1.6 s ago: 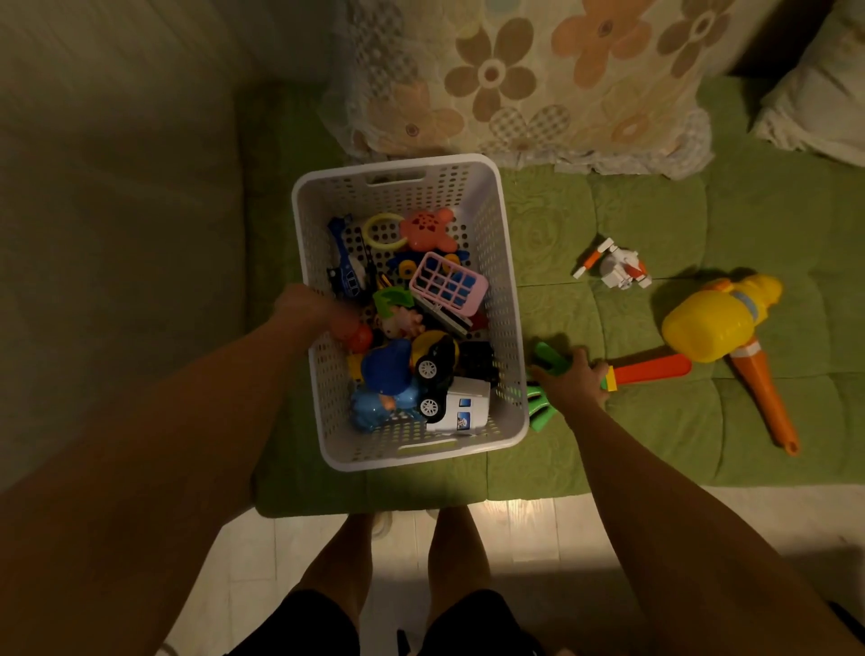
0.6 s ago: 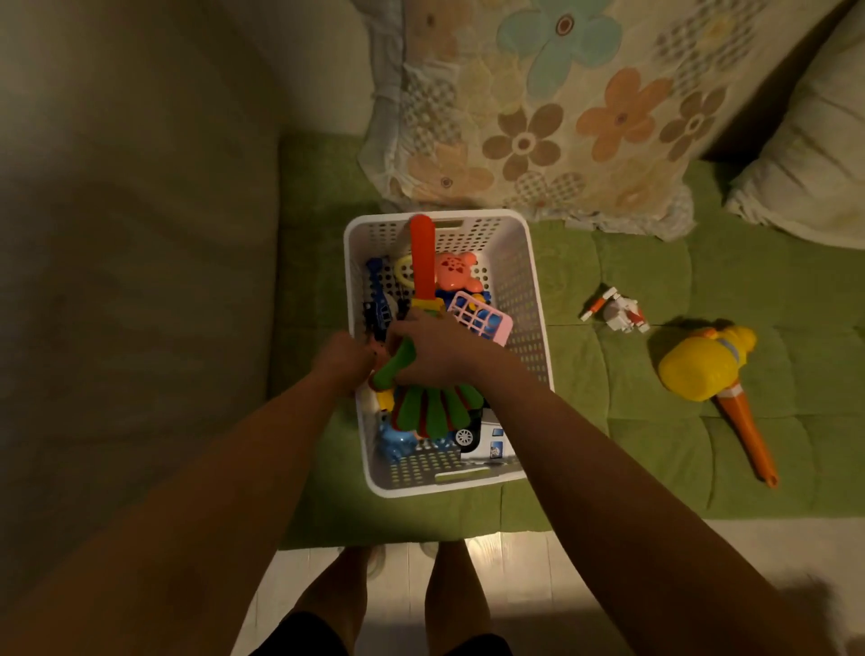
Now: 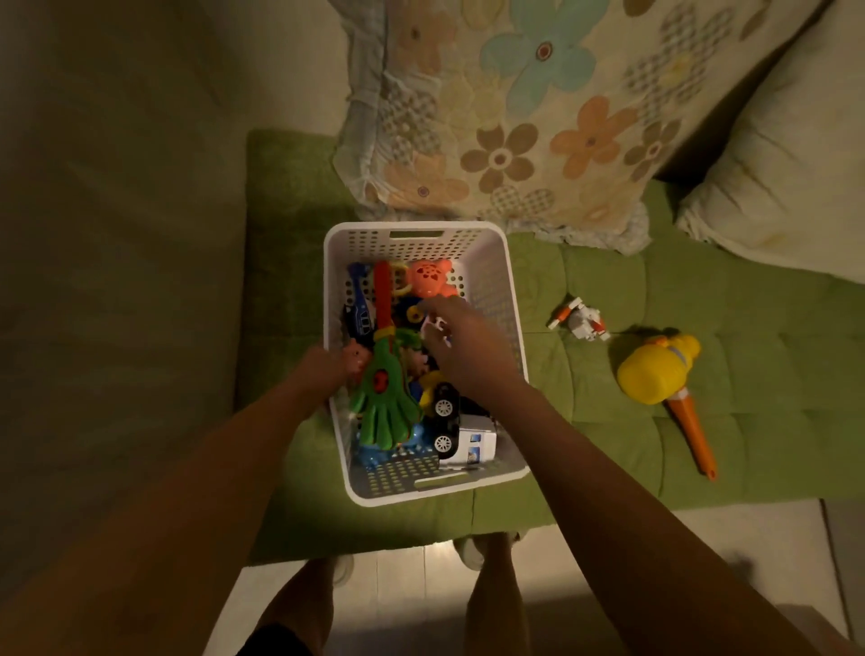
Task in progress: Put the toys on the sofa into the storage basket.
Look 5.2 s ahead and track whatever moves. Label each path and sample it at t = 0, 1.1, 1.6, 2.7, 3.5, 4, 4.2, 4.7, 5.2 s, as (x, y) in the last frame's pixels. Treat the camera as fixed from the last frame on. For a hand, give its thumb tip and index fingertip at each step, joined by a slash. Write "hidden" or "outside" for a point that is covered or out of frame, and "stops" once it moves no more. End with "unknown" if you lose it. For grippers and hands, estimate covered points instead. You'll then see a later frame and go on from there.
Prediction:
white plastic storage basket: (424, 363) (498, 348) (509, 349) (523, 354) (520, 353) (531, 355) stops
white and orange toy robot: (581, 321) (609, 300) (590, 324) (604, 378) stops
yellow toy hammer with orange handle: (669, 381) (669, 381) (669, 381) (670, 375) (676, 347) (621, 251) (538, 288) (515, 306) (513, 310)
left hand: (365, 356)/(359, 371) (430, 370)/(438, 375) (447, 361)/(450, 375) (477, 358)/(458, 372) (470, 361)/(452, 370) (470, 357)/(477, 372) (464, 362)/(475, 374) (473, 356)/(473, 370) (466, 353)/(461, 365)
right hand: (428, 324)/(418, 302) (593, 307)/(600, 288) (572, 349)/(564, 309) (681, 368)/(692, 352) (681, 356)/(673, 364) (653, 271)/(643, 270) (573, 305)/(566, 287) (549, 314)/(539, 309) (599, 346)/(619, 294)

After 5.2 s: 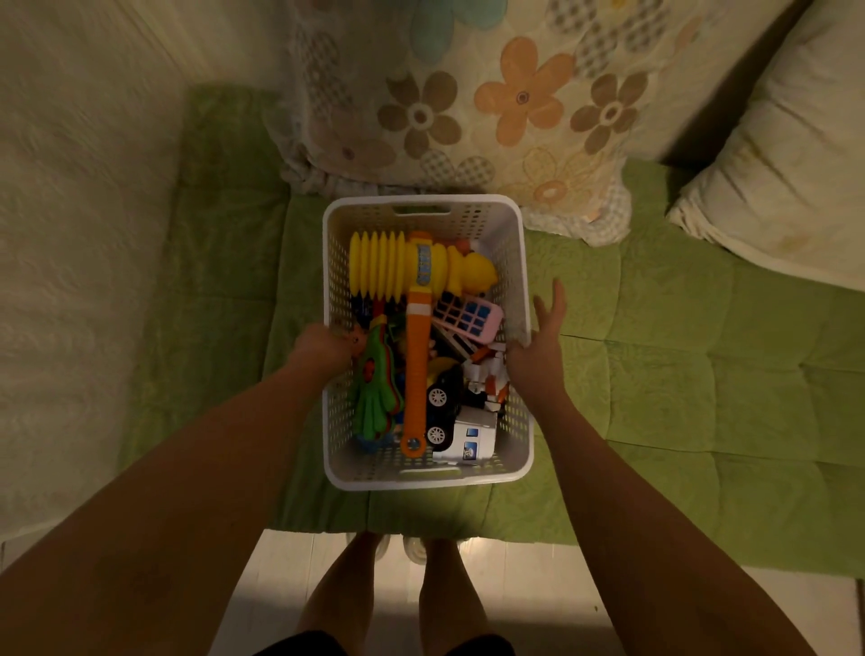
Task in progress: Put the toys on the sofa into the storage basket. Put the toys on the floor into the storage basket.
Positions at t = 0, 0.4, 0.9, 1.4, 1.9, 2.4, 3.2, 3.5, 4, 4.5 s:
white plastic storage basket: (427, 344) (428, 342) (347, 256) hidden hidden hidden hidden hidden hidden hidden
green hand clapper with red handle: (377, 363) (378, 361) (293, 307) outside hidden hidden hidden hidden hidden hidden
white and orange toy robot: (487, 375) (491, 372) (465, 317) hidden hidden hidden hidden hidden hidden hidden
yellow toy hammer with orange handle: (420, 291) (424, 286) (336, 169) hidden hidden hidden hidden hidden hidden hidden
left hand: (357, 332)/(350, 345) (363, 335)/(362, 327) (215, 276)/(223, 254) unknown
right hand: (513, 343)/(545, 285) (513, 326)/(502, 302) (486, 229)/(481, 193) unknown

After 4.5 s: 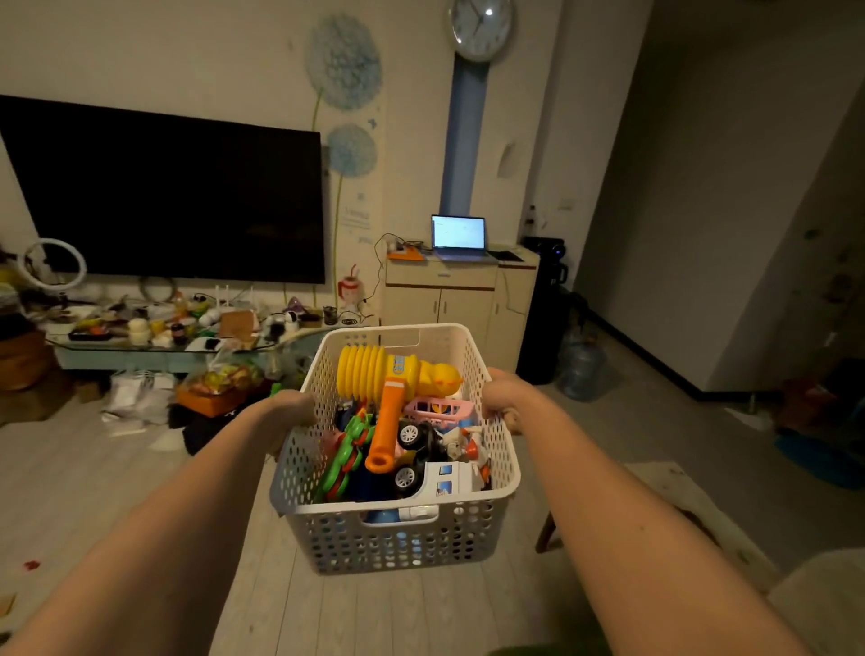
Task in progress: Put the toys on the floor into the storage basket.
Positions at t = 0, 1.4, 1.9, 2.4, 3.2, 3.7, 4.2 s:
white plastic storage basket: (399, 444) (197, 332) (89, 336) (36, 336) outside outside (30, 616)
green hand clapper with red handle: (350, 448) (169, 350) (70, 350) (46, 340) outside (22, 518) (62, 614)
white and orange toy robot: (464, 445) (233, 340) (124, 344) (53, 346) outside outside (24, 605)
yellow toy hammer with orange handle: (395, 388) (178, 302) (63, 311) (1, 323) outside outside outside
left hand: (304, 418)/(304, 418) (132, 339)/(140, 341) (23, 350)/(31, 352) (7, 354)/outside outside (15, 513)/outside (60, 617)/(47, 633)
right hand: (476, 404)/(460, 384) (226, 304)/(215, 298) (106, 311)/(95, 306) (36, 313)/(17, 308) outside outside outside

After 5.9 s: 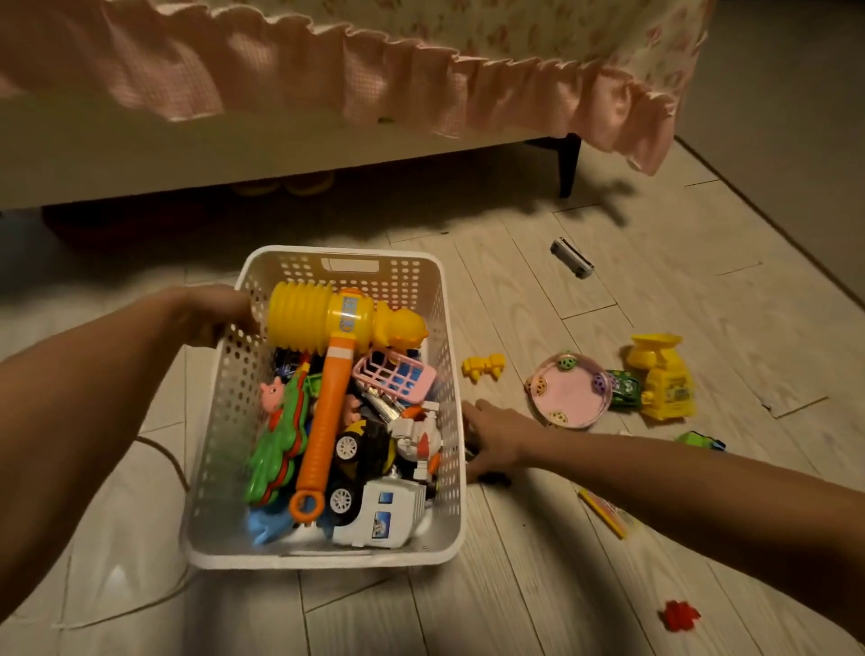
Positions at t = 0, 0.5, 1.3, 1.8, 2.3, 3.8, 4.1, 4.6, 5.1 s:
white plastic storage basket: (335, 408) (366, 408) (412, 402) (413, 405) (413, 405) (407, 407) stops
green hand clapper with red handle: (281, 433) (344, 415) stops
white and orange toy robot: (418, 440) (468, 417) (468, 417) (468, 417) (468, 417) (468, 417) (468, 417) (468, 417) hidden
yellow toy hammer with orange handle: (342, 344) (399, 334) stops
small dark camouflage toy: (484, 463) (488, 334) (457, 363) (447, 383) (447, 383) (447, 383) (447, 383) (447, 383) hidden
pink toy tambourine: (569, 391) (569, 391) (569, 391) (569, 391) (569, 391) (569, 391) (559, 395) (505, 286) (456, 399)
left hand: (248, 332)/(255, 327) (280, 333)/(284, 326) (337, 310)/(321, 319) (330, 309)/(315, 317) (329, 308)/(315, 317) (335, 311)/(316, 319) (329, 309)/(318, 318) (329, 305)/(318, 316) (338, 309)/(321, 314)
right hand: (458, 477)/(460, 417) (480, 346)/(488, 333) (448, 376)/(458, 369) (522, 274)/(519, 271) (482, 375)/(492, 359) (540, 403)/(536, 335) (559, 432)/(532, 366) (496, 326)/(486, 236) (468, 439)/(419, 351)

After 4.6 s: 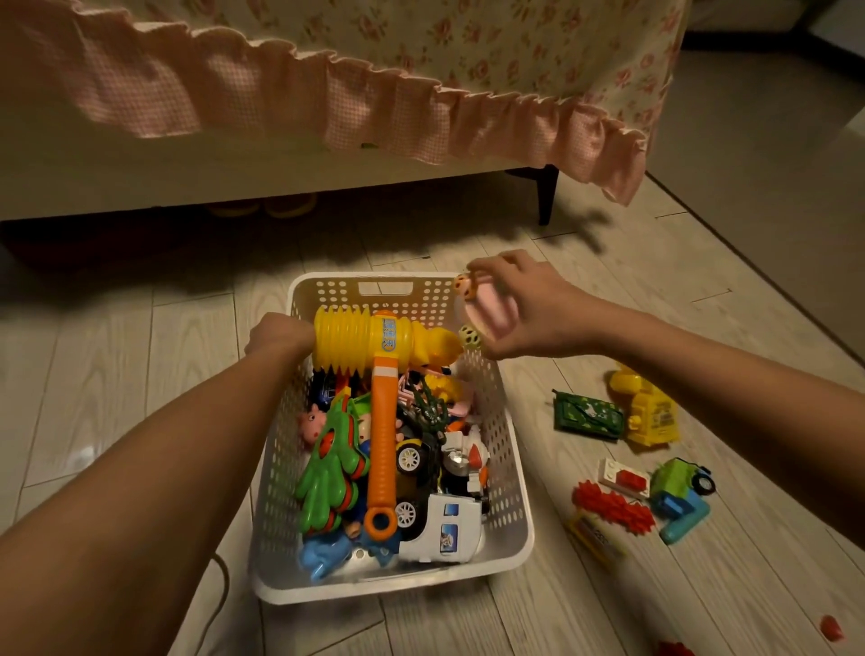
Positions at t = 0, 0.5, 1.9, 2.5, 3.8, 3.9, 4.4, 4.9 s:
white plastic storage basket: (391, 433) (384, 436) (466, 412) (463, 414) stops
green hand clapper with red handle: (333, 456) (333, 456) (404, 430) (393, 451) stops
white and orange toy robot: (465, 457) hidden (539, 474) (539, 473) (538, 473) (538, 473) hidden hidden
yellow toy hammer with orange handle: (387, 361) (387, 361) (461, 351) (454, 331) (458, 350) stops
small yellow toy figure: (443, 387) hidden (529, 373) hidden (529, 373) stops
pink toy tambourine: (489, 310) (441, 429) (530, 409) (535, 412) (559, 409) stops
yellow toy construction truck: (643, 407) (643, 407) (635, 305) (418, 389) (408, 384) stops
dark green toy tank: (588, 417) (588, 417) (588, 417) hidden (608, 381) (610, 352) (549, 476) (551, 496)
left hand: (306, 329)/(294, 340) (316, 333)/(298, 338) (391, 318)/(389, 325) (385, 319)/(387, 328) (382, 313)/(380, 323) stops
right hand: (480, 351)/(469, 260) (452, 472)/(400, 377) (621, 291)/(649, 263) (404, 352)/(419, 350) (582, 377)/(592, 335) (583, 340)/(596, 300) (507, 499)/(492, 431) (464, 463)/(473, 425)

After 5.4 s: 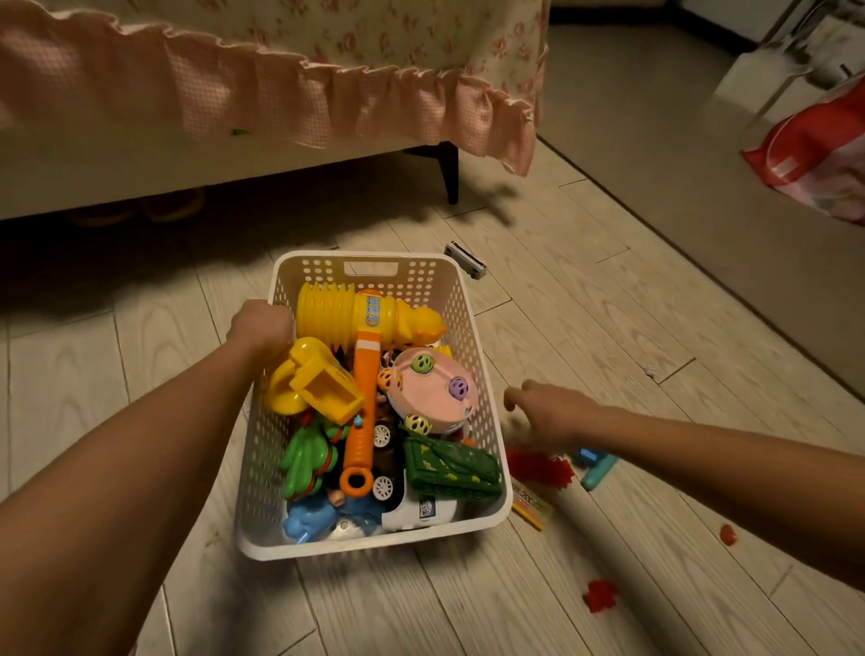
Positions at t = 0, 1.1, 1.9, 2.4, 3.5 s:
red toy gear strip: (541, 468) (444, 363) (438, 388) stops
white and red toy block: (543, 437) (543, 437) (526, 396) (517, 374) (393, 338)
right hand: (508, 435)/(507, 406) (431, 344)/(450, 350) (515, 438)/(515, 405) (512, 376)/(507, 358) (499, 333)/(493, 328)

